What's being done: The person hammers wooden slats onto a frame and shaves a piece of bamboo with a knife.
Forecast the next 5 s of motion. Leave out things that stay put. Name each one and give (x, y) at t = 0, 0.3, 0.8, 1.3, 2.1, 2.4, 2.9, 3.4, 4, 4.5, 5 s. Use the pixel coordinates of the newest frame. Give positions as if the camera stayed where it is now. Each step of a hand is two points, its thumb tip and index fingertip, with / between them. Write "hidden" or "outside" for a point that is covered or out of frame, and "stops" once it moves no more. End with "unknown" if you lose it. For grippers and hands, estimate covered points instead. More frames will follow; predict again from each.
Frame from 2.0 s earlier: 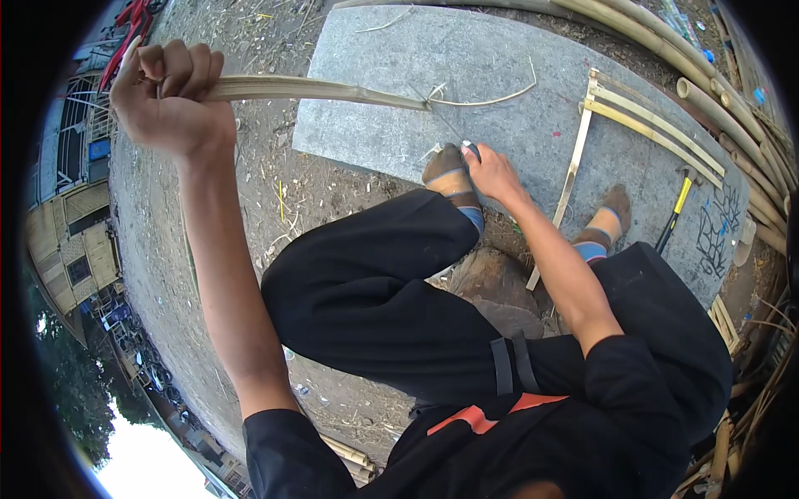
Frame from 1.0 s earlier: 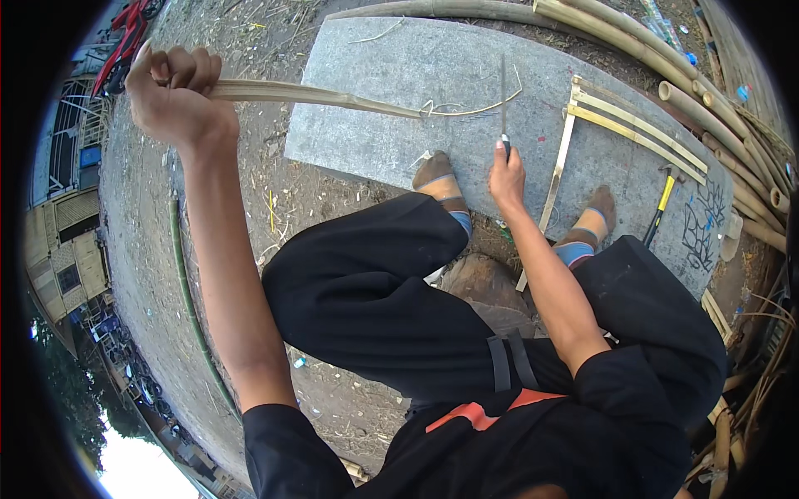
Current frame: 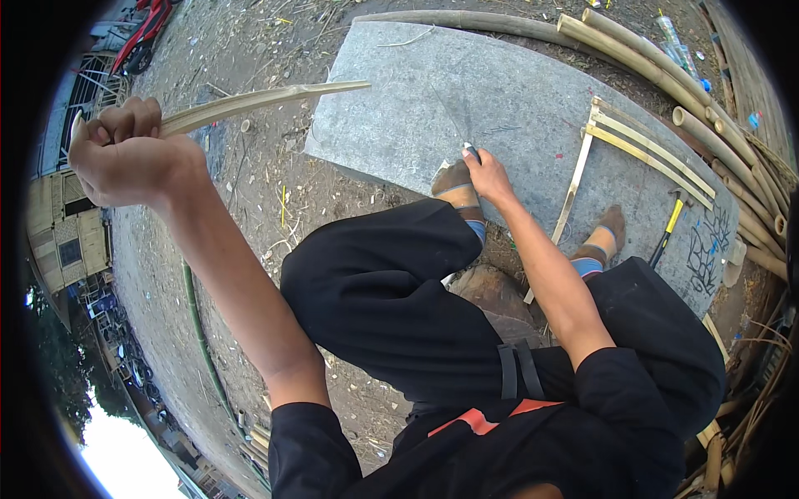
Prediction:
bamboo strip: (256, 99) (229, 112) (245, 112) (219, 106) (204, 112) (179, 89) (174, 97) (291, 64) (314, 71) (337, 57) (319, 71)
black-handled knife: (458, 132) (469, 142) (479, 135) (380, 139) (409, 80) (359, 128) (388, 70) (438, 117) (403, 105) (395, 102) (368, 101)
left hand: (96, 125)/(106, 161) (104, 114)/(106, 163) (124, 101)/(131, 140) (89, 132)/(101, 172) (85, 137)/(102, 171) unknown
right hand: (465, 153)/(476, 158) (475, 168)/(481, 179) (483, 162)/(492, 170) (396, 144)/(409, 143) (411, 98)/(420, 96) (378, 132)/(377, 123) (389, 93)/(397, 82) (442, 148)/(449, 143) (415, 158)/(427, 144) (409, 141)/(417, 135) (389, 148)/(394, 137)

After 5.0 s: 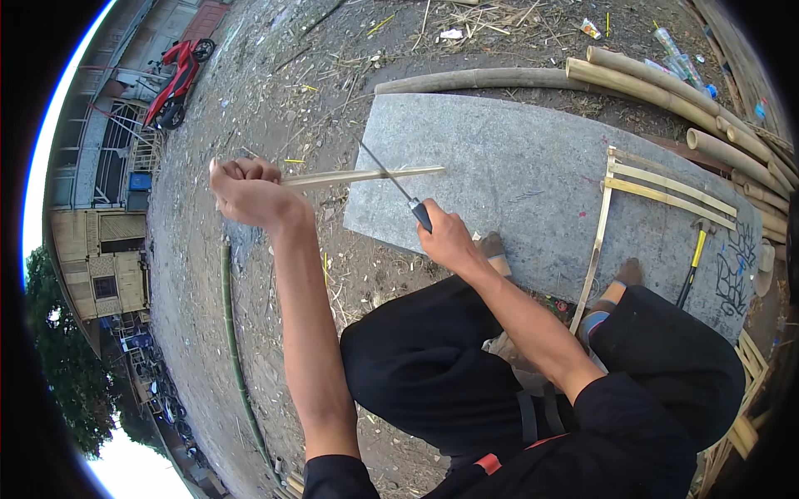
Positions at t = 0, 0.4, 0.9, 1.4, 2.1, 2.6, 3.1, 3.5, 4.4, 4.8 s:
bamboo strip: (350, 176) (346, 173) (346, 172) (345, 173) (348, 162) (353, 160) (355, 160) (362, 157) (291, 170) (275, 189)
black-handled knife: (398, 185) (402, 177) (413, 178) (429, 183) (449, 191) (469, 194) (482, 206) (465, 189) (545, 199) (476, 216)
curved bamboo shaving: hidden hidden hidden (414, 154) (427, 140) (459, 135) (452, 127) (458, 129) (513, 176) hidden
left hand: (215, 165)/(241, 184) (215, 161)/(241, 180) (203, 157)/(237, 171) (198, 160)/(232, 177) (206, 136)/(239, 155) (203, 132)/(234, 146) (209, 127)/(239, 141) (214, 120)/(244, 138) (149, 187)/(187, 199) (121, 232)/(170, 243)
right hand: (422, 228)/(426, 217) (424, 220)/(428, 208) (445, 215)/(443, 202) (456, 221)/(457, 203) (456, 221)/(468, 220) (479, 217)/(491, 214) (493, 228)/(503, 229) (472, 212)/(483, 213) (532, 222)/(532, 232) (483, 240)/(493, 241)

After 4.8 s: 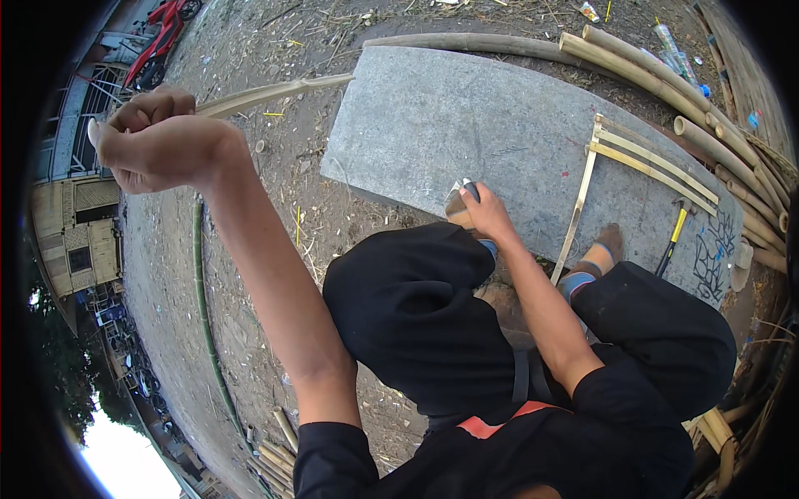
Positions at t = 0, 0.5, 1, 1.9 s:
bamboo strip: (265, 92) (300, 90) (284, 108) (310, 102)
black-handled knife: (454, 168) (444, 182) (515, 183) (441, 213)
left hand: (99, 131)/(146, 144) (144, 87)/(180, 108) (141, 57)/(182, 95) (166, 49)/(200, 89)
right hand: (460, 192)/(470, 195) (465, 209)/(475, 207) (534, 187)/(546, 192) (461, 216)/(471, 228)

